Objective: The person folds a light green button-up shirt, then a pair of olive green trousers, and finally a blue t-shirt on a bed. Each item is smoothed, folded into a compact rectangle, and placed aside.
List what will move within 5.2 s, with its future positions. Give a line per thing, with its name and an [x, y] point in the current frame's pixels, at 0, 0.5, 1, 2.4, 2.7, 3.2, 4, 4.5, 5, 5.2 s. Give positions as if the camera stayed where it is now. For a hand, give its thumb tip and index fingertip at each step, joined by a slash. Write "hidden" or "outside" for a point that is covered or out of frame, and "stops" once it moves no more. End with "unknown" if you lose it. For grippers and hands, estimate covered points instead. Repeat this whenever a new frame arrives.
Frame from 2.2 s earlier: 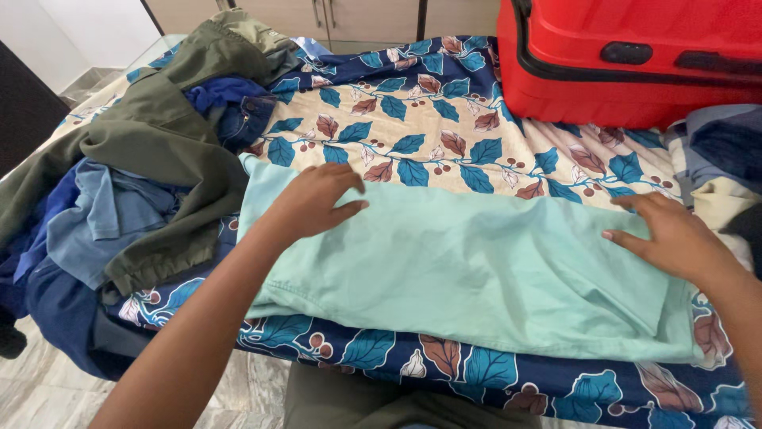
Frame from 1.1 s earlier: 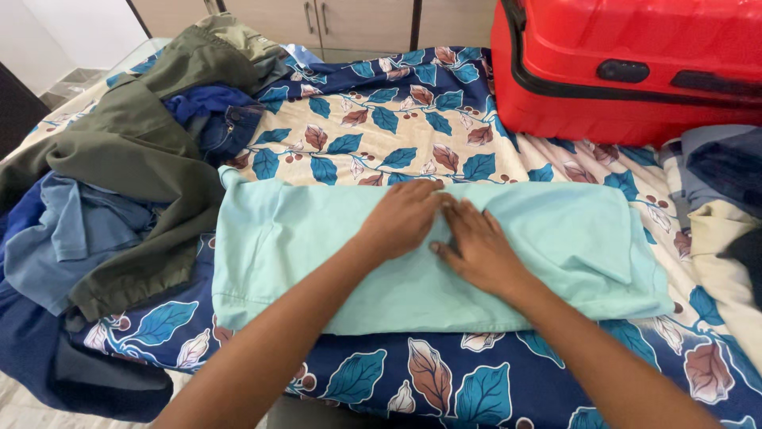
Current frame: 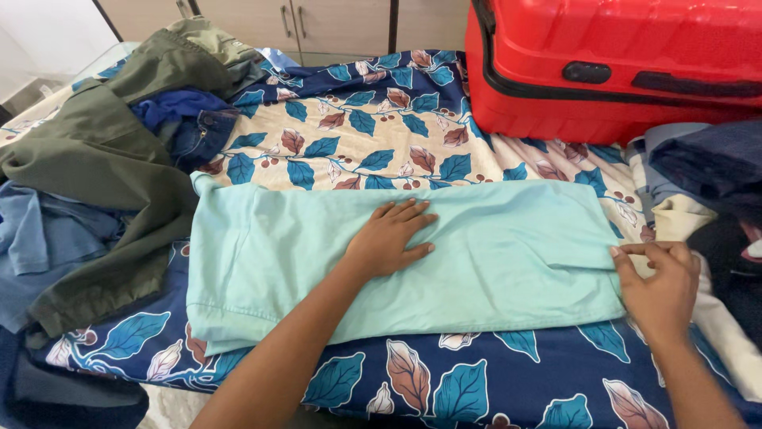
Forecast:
light mint green garment: [411, 262] [414, 261] [417, 259] [416, 256] [418, 253] [484, 246] [534, 253] stops
left hand: [431, 247]/[434, 215] [432, 249]/[433, 215] [432, 253]/[433, 214] [236, 234]/[229, 212] [233, 211]/[245, 190] [425, 104]/[443, 133] [481, 223]/[483, 191] [441, 206]/[412, 160] [450, 215]/[404, 163] [451, 213]/[422, 153]
right hand: [612, 252]/[625, 253] [635, 226]/[643, 222] [519, 210]/[532, 176] [416, 230]/[424, 197] [369, 240]/[386, 196] [497, 146]/[451, 154] [563, 214]/[597, 166] [512, 233]/[536, 198] stops

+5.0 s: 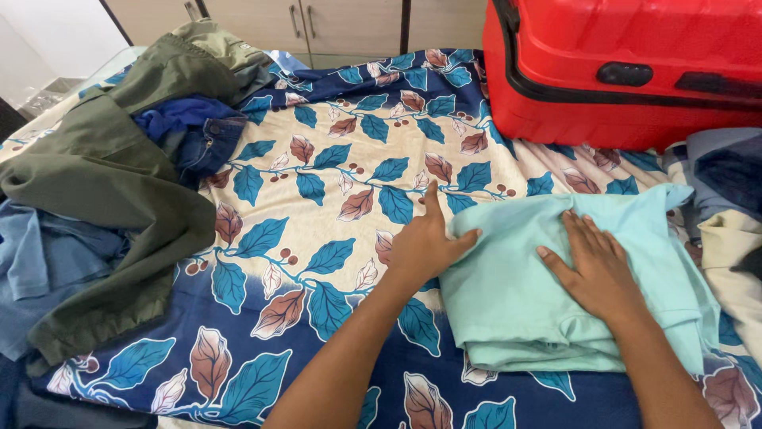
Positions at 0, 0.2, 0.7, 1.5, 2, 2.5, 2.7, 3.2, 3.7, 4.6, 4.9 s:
light mint green garment: [574, 284] [575, 284] [530, 259] [510, 260] [515, 262] [537, 262] [543, 257] [580, 259] [571, 266] [594, 272] [678, 240]
left hand: [477, 238]/[427, 182] [479, 237]/[447, 172] [430, 196]/[393, 146] [390, 219]/[390, 165] [424, 224]/[395, 174] [477, 242]/[428, 165] [471, 215]/[431, 160] [476, 221]/[462, 176] [550, 218]/[512, 177] [574, 244]/[559, 196] [634, 197]/[627, 161]
right hand: [542, 253]/[569, 216] [543, 255]/[569, 216] [551, 171]/[548, 151] [501, 192]/[497, 175] [494, 194]/[484, 193] [467, 208]/[461, 211] [506, 195]/[498, 196] [624, 231]/[668, 192] [555, 255]/[561, 219] [638, 249]/[639, 228] [707, 204]/[730, 176]

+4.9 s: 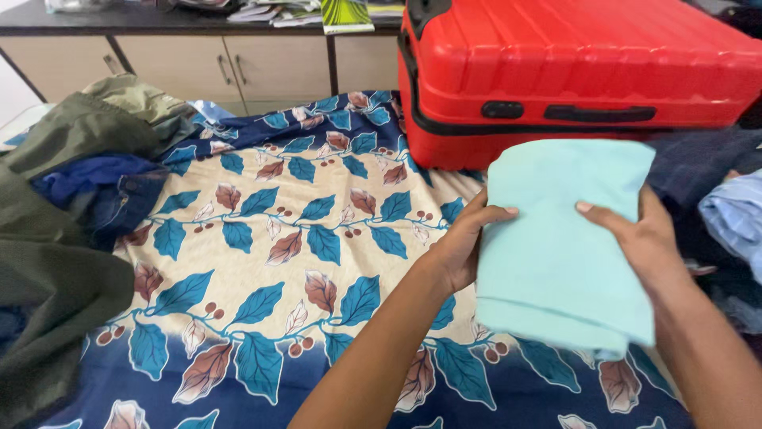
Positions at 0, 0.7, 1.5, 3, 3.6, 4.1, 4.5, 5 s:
light mint green garment: [564, 244] [669, 138] hidden hidden hidden hidden hidden hidden
olive green trousers: [42, 232] [42, 232] [42, 232] [95, 204] [151, 207] [64, 181] [188, 272] [265, 239]
left hand: [516, 212]/[515, 179] [469, 223]/[466, 200] [164, 228]/[163, 206] [305, 293]/[293, 290] [109, 187]/[96, 182] [96, 120]/[89, 119] [291, 276]/[285, 253] [268, 271]/[246, 206]
right hand: [582, 210]/[599, 183] [717, 95]/[724, 92] [325, 228]/[321, 222] [316, 208]/[296, 214] [311, 208]/[331, 186] [316, 198]/[321, 182] [324, 188]/[322, 181] [454, 103]/[480, 86]

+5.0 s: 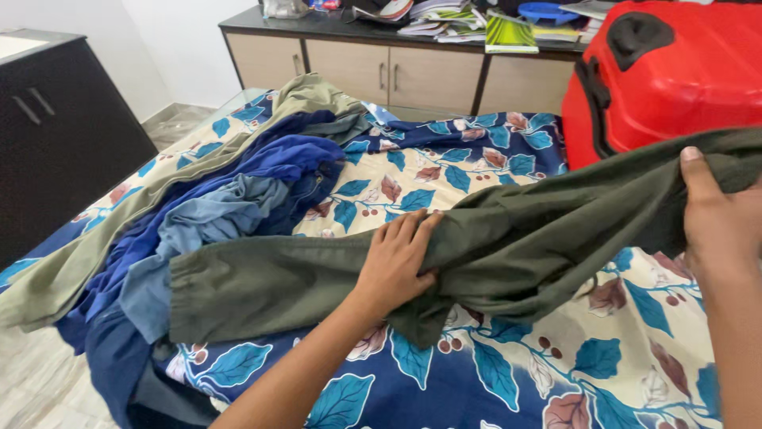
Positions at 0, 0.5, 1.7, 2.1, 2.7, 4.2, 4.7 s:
olive green trousers: [476, 253] [515, 251] [496, 245] [496, 246] [491, 242] [565, 277] [513, 335]
left hand: [434, 277]/[438, 214] [386, 176]/[398, 158] [468, 269]/[473, 259] [478, 301]/[493, 242] [459, 283]/[434, 222] [341, 202]/[357, 188] [360, 329]/[343, 306]
right hand: [695, 163]/[730, 150] [734, 227]/[726, 223] [638, 294]/[644, 333] [593, 326]/[591, 284] [590, 294]/[586, 284] [599, 322]/[586, 291] [586, 386]/[600, 356]

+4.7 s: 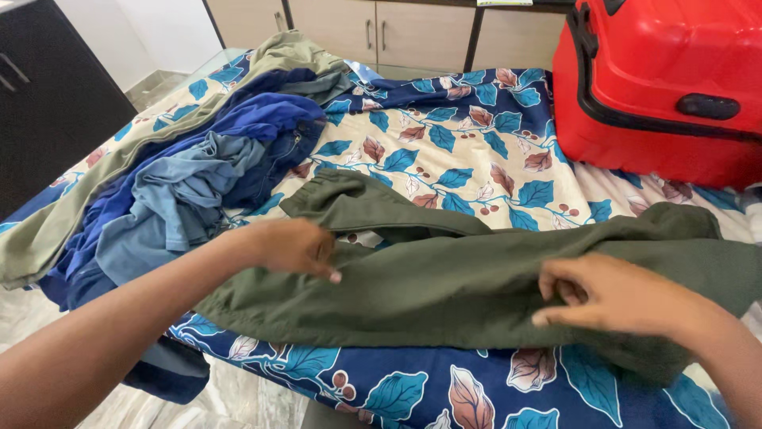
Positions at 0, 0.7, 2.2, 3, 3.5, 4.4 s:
olive green trousers: [476, 280] [491, 273] [498, 247] [467, 244] [484, 252] [493, 256]
left hand: [333, 284]/[318, 264] [336, 152]/[349, 142] [480, 131]/[483, 106] [522, 233]/[531, 208] [532, 232]/[530, 211] [525, 225]/[516, 225]
right hand: [545, 325]/[561, 299] [532, 260]/[554, 223] [688, 164]/[683, 156] [689, 280]/[694, 249] [755, 271]/[761, 266] [696, 251]/[698, 240]

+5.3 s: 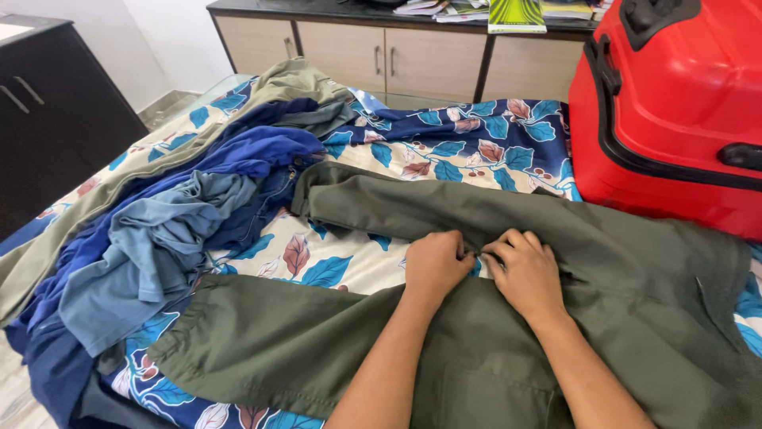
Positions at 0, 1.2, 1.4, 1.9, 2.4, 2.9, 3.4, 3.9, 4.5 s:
olive green trousers: [470, 292] [459, 281] [444, 284] [440, 286] [442, 293] [448, 303] [459, 302] [443, 304] [434, 303]
left hand: [469, 256]/[456, 251] [231, 117]/[251, 115] [289, 178]/[268, 133] [294, 178]/[271, 128] [357, 200]/[355, 166] [669, 362]/[676, 317] [679, 377]/[673, 330] [615, 302]/[608, 282] [568, 293]/[579, 262]
right hand: [483, 257]/[485, 251] [442, 289]/[455, 280] [439, 291]/[452, 280] [441, 293]/[452, 282] [480, 280]/[482, 264] [742, 396]/outside outside outside/[673, 422] [630, 305]/[625, 304]

